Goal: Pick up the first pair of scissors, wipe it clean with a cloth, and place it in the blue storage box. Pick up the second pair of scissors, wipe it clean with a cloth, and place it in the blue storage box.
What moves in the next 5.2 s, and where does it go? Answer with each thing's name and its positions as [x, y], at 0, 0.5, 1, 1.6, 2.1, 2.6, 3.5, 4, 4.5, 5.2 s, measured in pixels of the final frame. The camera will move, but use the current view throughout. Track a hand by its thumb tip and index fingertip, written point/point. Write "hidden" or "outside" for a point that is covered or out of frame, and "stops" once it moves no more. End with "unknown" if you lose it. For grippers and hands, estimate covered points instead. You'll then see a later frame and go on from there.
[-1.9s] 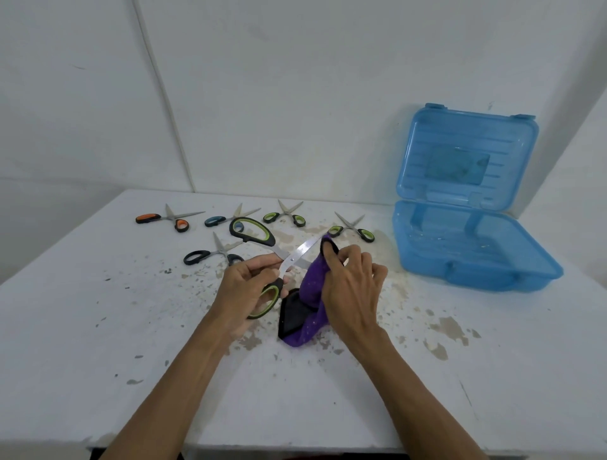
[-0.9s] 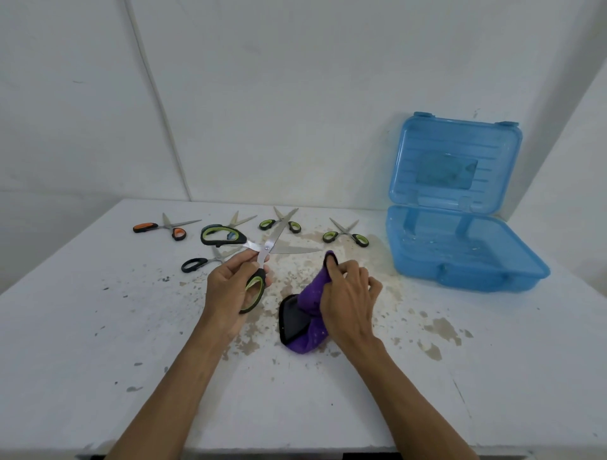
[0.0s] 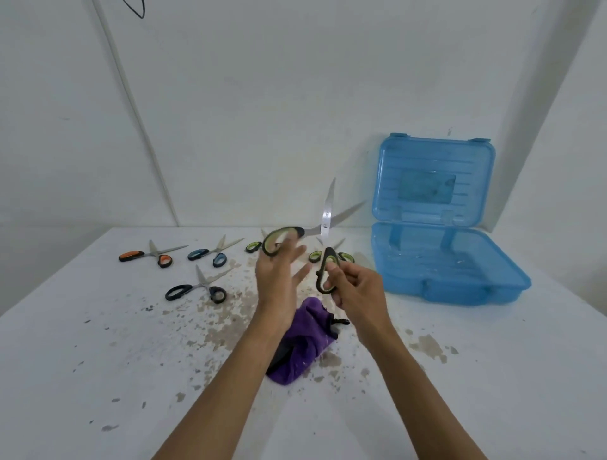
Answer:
large black and green scissors: [324, 230] [381, 243] [399, 264] [393, 265] stops
black and green scissors: [331, 249] [331, 249] [331, 249] [332, 251] [317, 238] [279, 272] [283, 264] [270, 267] [273, 268] [267, 265]
purple cloth with black trim: [303, 341] [303, 341] [303, 341] [303, 341] [303, 341] [303, 341] [303, 341] [303, 341] [299, 340] [357, 306]
left hand: [294, 235]/[290, 234] [353, 243]/[352, 243] [352, 264]/[353, 258] [311, 267]/[314, 261] [290, 248]/[279, 244] [273, 279]/[282, 280] [278, 277]/[285, 271] [267, 274]/[268, 271] [268, 275]/[270, 273] [260, 272]/[264, 270]
right hand: [331, 262]/[324, 273] [396, 242]/[391, 246] [411, 270]/[417, 268] [339, 254]/[345, 248] [331, 247]/[337, 254] [293, 290]/[298, 282] [300, 285]/[309, 272] [320, 272]/[326, 265] [313, 294]/[334, 331] [341, 237]/[342, 229]

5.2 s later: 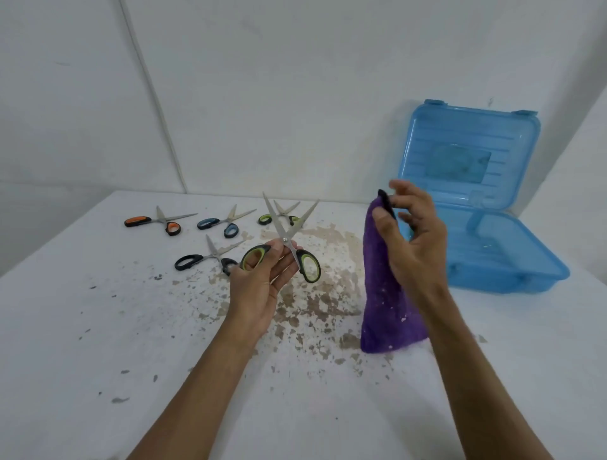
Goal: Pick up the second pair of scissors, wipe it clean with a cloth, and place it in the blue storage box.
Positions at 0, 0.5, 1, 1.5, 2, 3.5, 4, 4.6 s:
black and green scissors: [286, 239] [306, 256] [315, 262] [315, 262] [313, 261] [313, 266] [314, 279] [306, 261]
purple cloth with black trim: [387, 289] [398, 312] [400, 316] [403, 319] [378, 318] [374, 301] [394, 315] [394, 313]
left hand: [280, 246]/[284, 245] [295, 257]/[298, 257] [306, 263]/[309, 264] [307, 265]/[311, 265] [305, 265]/[307, 264] [304, 270]/[306, 269] [311, 279]/[312, 274] [297, 260]/[298, 260]
right hand: [376, 211]/[378, 203] [326, 262]/[317, 240] [323, 256]/[326, 249] [339, 250]/[343, 244] [368, 239]/[373, 232] [383, 241]/[389, 235] [320, 267]/[320, 262] [324, 259]/[316, 247]

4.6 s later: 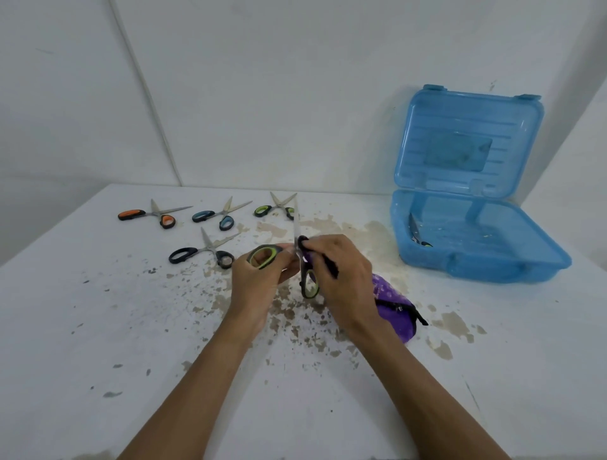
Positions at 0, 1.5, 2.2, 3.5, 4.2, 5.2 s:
black and green scissors: [299, 251] [292, 248] [302, 254] [286, 293] [290, 295] [288, 272]
left hand: [290, 250]/[292, 251] [283, 247]/[284, 249] [293, 253]/[295, 253] [281, 292]/[280, 290] [285, 295]/[285, 292] [280, 267]/[280, 268]
right hand: [317, 249]/[308, 237] [327, 258]/[309, 249] [318, 253]/[310, 250] [295, 285]/[290, 278] [310, 265]/[308, 263] [298, 270]/[298, 263]

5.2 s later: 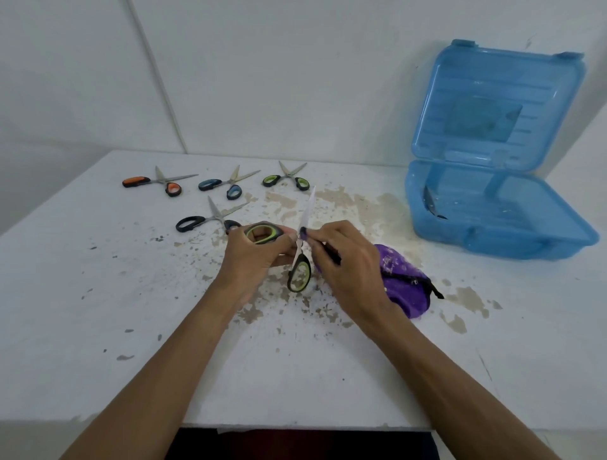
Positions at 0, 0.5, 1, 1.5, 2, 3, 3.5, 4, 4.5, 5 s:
black and green scissors: [301, 241] [299, 233] [300, 233] [297, 225] [294, 217] [269, 218] [303, 233] [305, 233] [299, 232] [300, 234]
left hand: [292, 236]/[293, 237] [291, 233]/[293, 233] [290, 227]/[295, 230] [286, 223]/[290, 227] [283, 215]/[287, 222] [267, 217]/[263, 216] [298, 233]/[298, 231] stops
right hand: [312, 240]/[312, 232] [325, 230]/[325, 223] [312, 233]/[307, 225] [320, 239]/[311, 234] [297, 251]/[301, 264] [321, 264]/[316, 245] [317, 236]/[317, 226] [321, 234]/[316, 223] [335, 231]/[328, 217] [318, 241]/[313, 224]

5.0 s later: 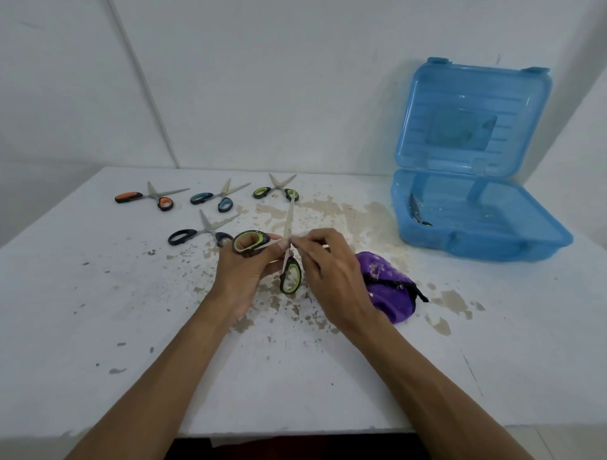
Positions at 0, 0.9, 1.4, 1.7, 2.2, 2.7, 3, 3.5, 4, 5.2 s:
black and green scissors: [287, 244] [282, 235] [286, 240] [292, 248] [295, 251] [297, 256] [298, 254] [290, 248] [298, 250] [291, 239]
purple cloth with black trim: [385, 285] [394, 285] [353, 274] [346, 276] [384, 282] [386, 283] [345, 275] [389, 285] [389, 285] [349, 273]
left hand: [283, 245]/[281, 242] [277, 241]/[278, 238] [281, 244]/[283, 243] [290, 248]/[287, 246] [291, 252]/[291, 248] [293, 256]/[294, 252] [292, 255]/[293, 250] [287, 248]/[286, 244] [292, 254]/[293, 249] [286, 242]/[281, 233]
right hand: [305, 250]/[299, 234] [333, 229]/[334, 222] [361, 216]/[366, 212] [337, 223]/[346, 210] [318, 235]/[325, 225] [307, 242]/[311, 241] [327, 228]/[333, 225] [317, 243]/[317, 241] [310, 242]/[311, 243] [352, 222]/[359, 221]

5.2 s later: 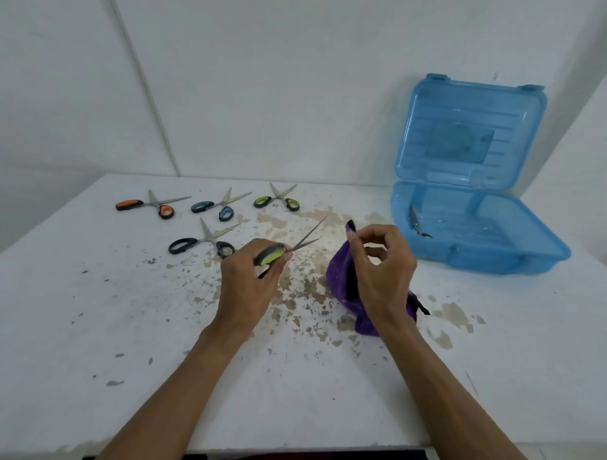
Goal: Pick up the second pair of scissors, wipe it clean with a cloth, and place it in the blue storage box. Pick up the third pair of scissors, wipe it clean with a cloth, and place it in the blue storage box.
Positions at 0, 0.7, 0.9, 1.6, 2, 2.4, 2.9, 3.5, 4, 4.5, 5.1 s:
black and green scissors: [291, 249] [285, 245] [288, 248] [288, 246] [286, 246] [286, 246] [275, 240] [300, 231] [330, 235] [444, 218] hidden
purple cloth with black trim: [349, 285] [344, 285] [387, 296] [385, 298] [385, 297] [384, 297] [381, 296] [372, 295] stops
left hand: [287, 253]/[281, 244] [281, 250]/[279, 245] [283, 250]/[281, 246] [282, 252]/[282, 245] [282, 251]/[279, 245] [281, 250]/[279, 245] [271, 245]/[269, 242] [288, 234]/[289, 231] [323, 238]/[324, 239] [353, 252]/[350, 243] [323, 237]/[322, 244]
right hand: [353, 233]/[360, 233] [347, 235]/[354, 229] [313, 251]/[308, 241] [306, 258]/[295, 251] [309, 250]/[300, 239] [299, 263]/[288, 254] [306, 283]/[287, 290] [310, 252]/[310, 248] [343, 251]/[341, 249] [464, 225]/[464, 226] [399, 201]/[397, 207]

